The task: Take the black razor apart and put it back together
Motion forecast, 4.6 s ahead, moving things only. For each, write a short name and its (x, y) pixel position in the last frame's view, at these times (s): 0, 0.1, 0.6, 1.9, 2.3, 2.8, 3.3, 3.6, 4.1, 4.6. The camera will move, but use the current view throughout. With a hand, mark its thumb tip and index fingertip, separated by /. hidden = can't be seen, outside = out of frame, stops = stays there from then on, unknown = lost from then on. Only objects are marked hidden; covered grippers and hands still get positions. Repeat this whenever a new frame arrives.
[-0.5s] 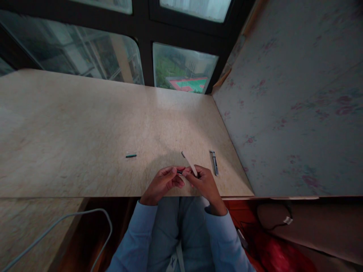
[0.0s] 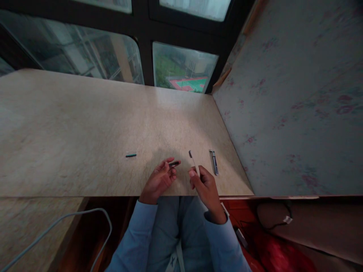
white toothbrush with dark bristles: (196, 167) (189, 170) (177, 174) (182, 174) (177, 176) (183, 174) (178, 176) (182, 174) stops
right hand: (190, 171)/(188, 176) (188, 173)/(185, 183) (177, 178)/(172, 187) (182, 177)/(179, 187) (179, 179)/(175, 190) (181, 176)/(178, 186) (179, 180)/(176, 189) (182, 177)/(178, 187) (185, 176)/(181, 186) (182, 178)/(179, 187)

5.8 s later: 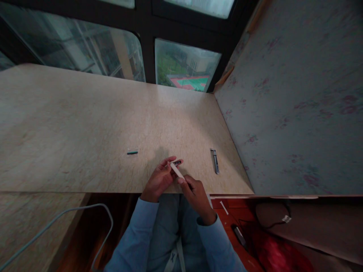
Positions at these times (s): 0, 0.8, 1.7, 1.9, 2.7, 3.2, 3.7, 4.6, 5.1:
white toothbrush with dark bristles: (180, 175) (209, 171) (253, 174) (270, 174) (285, 175) (282, 175) (271, 175) (234, 161) (231, 165)
black razor blade cartridge: (176, 163) (176, 162) (204, 158) (219, 159) (228, 160) (233, 161) stops
left hand: (172, 164)/(174, 159) (173, 165)/(174, 159) (208, 162)/(205, 156) (222, 163)/(223, 155) (235, 164)/(235, 160) (231, 161)/(235, 156) (208, 158)/(208, 152) (196, 159)/(200, 157) (197, 159)/(200, 158)
right hand: (180, 180)/(181, 189) (202, 174)/(196, 181) (231, 177)/(222, 180) (239, 178)/(229, 180) (238, 178)/(228, 180) (238, 178)/(228, 180) (242, 176)/(226, 176) (225, 160)/(224, 161) (226, 161)/(226, 162)

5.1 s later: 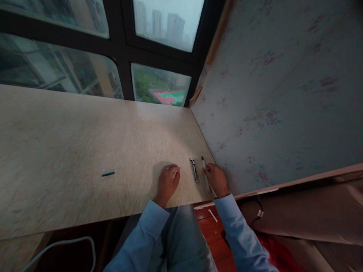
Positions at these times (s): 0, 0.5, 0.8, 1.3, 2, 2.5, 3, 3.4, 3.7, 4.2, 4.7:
black razor blade cartridge: (108, 174) (108, 174) (108, 174) (108, 174) (118, 173) (173, 178) (177, 177) (176, 175) (182, 172) (206, 171) (213, 170)
clear plastic cartridge case: (108, 172) (108, 172) (108, 172) (108, 172) (116, 173) (173, 177) (176, 179) (175, 180) (176, 177) (180, 173) (177, 181)
left hand: (177, 171)/(181, 169) (177, 171)/(181, 169) (176, 171)/(180, 169) (154, 176)/(157, 173) (121, 178)/(116, 165) (174, 182)/(174, 168) (178, 183)/(179, 170) (178, 183)/(179, 170) (177, 181)/(177, 168) (182, 173)/(180, 166) (197, 168)/(192, 167)
right hand: (205, 169)/(205, 170) (204, 170)/(203, 168) (180, 185)/(177, 186) (179, 187)/(176, 189) (176, 188)/(174, 189) (180, 182)/(177, 180) (180, 179)/(178, 180) (178, 179)/(178, 177) (184, 175)/(183, 175) (208, 172)/(208, 174) (215, 170)/(215, 173)

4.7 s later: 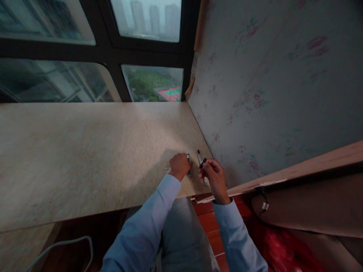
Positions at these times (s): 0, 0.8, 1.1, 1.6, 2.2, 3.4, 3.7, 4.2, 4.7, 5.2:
black and silver razor handle: (189, 163) (132, 201) (78, 235) outside hidden hidden hidden hidden outside outside
black razor blade cartridge: (202, 163) (175, 172) (155, 181) (126, 198) (136, 202) (139, 206) (140, 207) (140, 208) (143, 206) (145, 203)
left hand: (191, 162)/(186, 162) (160, 184)/(162, 180) (147, 186)/(151, 184) (135, 191)/(137, 198) (134, 195)/(145, 198) (136, 203)/(144, 218) (135, 207)/(143, 219) (135, 208)/(145, 219) (140, 206)/(143, 221) (145, 204)/(147, 219)
right hand: (204, 163)/(205, 166) (178, 174)/(180, 167) (159, 183)/(161, 177) (139, 202)/(139, 186) (142, 208)/(143, 189) (144, 215)/(146, 190) (145, 216)/(146, 192) (147, 215)/(146, 192) (148, 213)/(149, 191) (149, 211)/(151, 190)

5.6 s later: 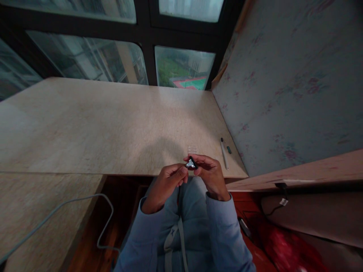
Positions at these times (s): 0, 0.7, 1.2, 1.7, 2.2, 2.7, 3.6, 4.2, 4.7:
black and silver razor handle: (185, 166) (186, 165) (186, 164) (187, 164) (185, 165) (186, 164) (199, 157) (215, 149) (214, 149)
black razor blade cartridge: (193, 162) (194, 159) (193, 157) (194, 157) (192, 161) (193, 155) (199, 143) (214, 139) (212, 139)
left hand: (188, 167)/(187, 181) (186, 162)/(189, 173) (185, 159)/(190, 169) (187, 160)/(186, 173) (185, 162)/(184, 175) (186, 158)/(186, 169) (203, 153)/(202, 153) (217, 144)/(217, 148) (216, 143)/(215, 145)
right hand: (192, 171)/(190, 156) (196, 166)/(191, 154) (195, 162)/(192, 153) (194, 163)/(192, 154) (192, 168)/(193, 158) (193, 159)/(192, 152) (218, 153)/(214, 151) (233, 157)/(231, 155) (225, 157)/(223, 155)

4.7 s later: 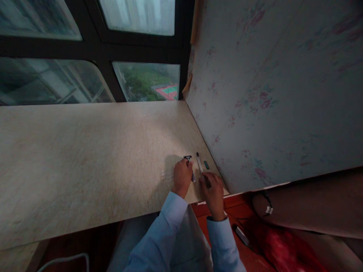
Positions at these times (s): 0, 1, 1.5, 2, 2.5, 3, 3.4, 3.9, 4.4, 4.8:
black razor blade cartridge: (206, 165) (206, 164) (203, 163) (172, 176) (169, 178) (167, 180) (166, 180) (171, 179) (190, 170) (209, 167)
clear plastic cartridge case: (166, 175) (166, 175) (164, 176) (165, 180) (164, 181) (165, 182) (164, 181) (167, 181) (189, 173) (208, 169)
left hand: (192, 162)/(192, 163) (167, 183)/(162, 168) (165, 182)/(162, 168) (164, 183)/(164, 169) (163, 183)/(164, 170) (164, 184)/(164, 169) (164, 183)/(164, 169) (162, 183)/(166, 172) (169, 185)/(165, 172) (163, 180)/(164, 174)
right hand: (202, 177)/(201, 174) (213, 167)/(200, 159) (204, 168)/(202, 154) (168, 180)/(172, 169) (167, 180)/(170, 175) (167, 183)/(166, 180) (168, 185)/(168, 177) (167, 181)/(171, 170) (186, 173)/(190, 164) (206, 167)/(208, 162)

